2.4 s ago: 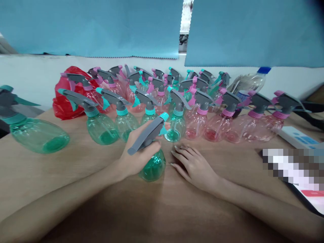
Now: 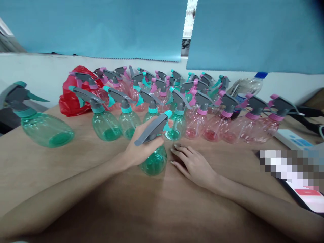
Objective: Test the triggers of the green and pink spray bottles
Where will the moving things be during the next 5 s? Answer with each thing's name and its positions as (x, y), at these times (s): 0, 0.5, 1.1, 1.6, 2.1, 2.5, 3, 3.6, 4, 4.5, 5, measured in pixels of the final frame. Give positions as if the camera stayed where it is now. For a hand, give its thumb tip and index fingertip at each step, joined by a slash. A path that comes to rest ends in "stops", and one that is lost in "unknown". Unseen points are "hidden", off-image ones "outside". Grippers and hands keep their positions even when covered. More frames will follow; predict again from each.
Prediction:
green spray bottle: (153, 150) (150, 154) (75, 155) (82, 130) (88, 125) (77, 127) (74, 124) stops
green spray bottle: (105, 121) (105, 121) (105, 121) (105, 121) (106, 125) (105, 128) (97, 155) (128, 156) (143, 154) (145, 154) (148, 152)
left hand: (165, 137)/(175, 125) (163, 154)/(156, 118) (60, 168)/(59, 155) (73, 136)/(62, 127) (80, 129)/(65, 116) (61, 140)/(39, 122) (90, 149)/(65, 118) (136, 137)/(141, 127) (153, 138)/(160, 131) (154, 138)/(159, 134) (159, 137)/(162, 129)
right hand: (174, 163)/(172, 152) (147, 179)/(153, 148) (67, 177)/(86, 147) (95, 134)/(108, 119) (95, 130)/(110, 116) (89, 133)/(109, 118) (87, 160)/(108, 138) (147, 181)/(153, 151) (176, 179)/(172, 152) (179, 182)/(173, 153) (179, 178)/(173, 153)

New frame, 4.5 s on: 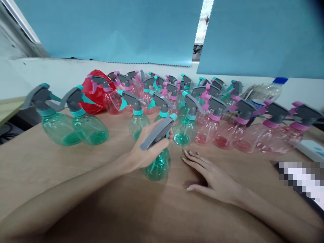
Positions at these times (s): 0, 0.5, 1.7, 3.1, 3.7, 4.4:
left hand: (168, 142)/(173, 138) (172, 140)/(175, 133) (169, 146)/(183, 126) (171, 146)/(182, 123) (168, 147)/(180, 127) (168, 145)/(175, 138)

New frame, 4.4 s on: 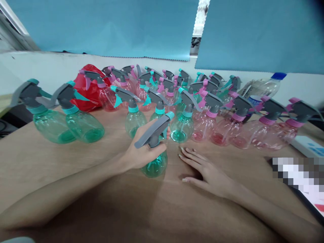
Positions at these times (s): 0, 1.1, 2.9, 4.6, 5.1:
left hand: (162, 143)/(169, 137) (166, 142)/(174, 133) (161, 144)/(173, 129) (166, 143)/(175, 124) unknown

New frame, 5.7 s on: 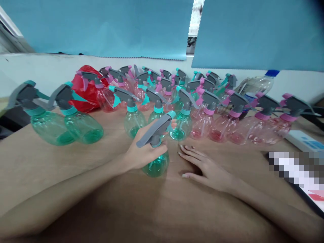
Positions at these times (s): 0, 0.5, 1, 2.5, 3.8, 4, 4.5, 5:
green spray bottle: (155, 153) (158, 155) (133, 158) (107, 126) (108, 122) stops
green spray bottle: (134, 119) (134, 119) (134, 119) (135, 122) (168, 160) stops
left hand: (166, 141)/(174, 124) (177, 142)/(170, 122) (140, 158)/(133, 122) (103, 126)/(97, 114) (180, 143)/(181, 132) (184, 144)/(188, 131) (182, 144)/(188, 138) (182, 144)/(187, 140)
right hand: (185, 177)/(179, 153) (173, 179)/(172, 147) (125, 179)/(136, 147) (127, 126)/(135, 111) (161, 185)/(172, 151) (175, 192)/(176, 150) (196, 183)/(190, 156) (196, 183)/(190, 157)

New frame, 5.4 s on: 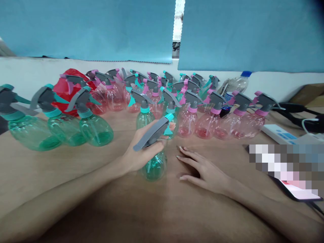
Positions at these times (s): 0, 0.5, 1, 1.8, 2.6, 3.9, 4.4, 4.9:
left hand: (165, 143)/(177, 126) (168, 144)/(176, 124) (170, 143)/(173, 127) (162, 150)/(175, 133) (166, 145)/(176, 123) (163, 145)/(173, 128) (161, 144)/(167, 136) unknown

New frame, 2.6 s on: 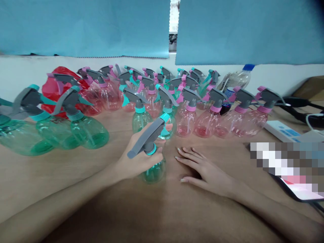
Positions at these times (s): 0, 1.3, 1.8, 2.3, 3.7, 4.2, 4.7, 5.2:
green spray bottle: (153, 160) (152, 160) (151, 159) hidden (144, 146) stops
left hand: (163, 149)/(173, 124) (159, 149)/(169, 130) (157, 148)/(163, 139) unknown

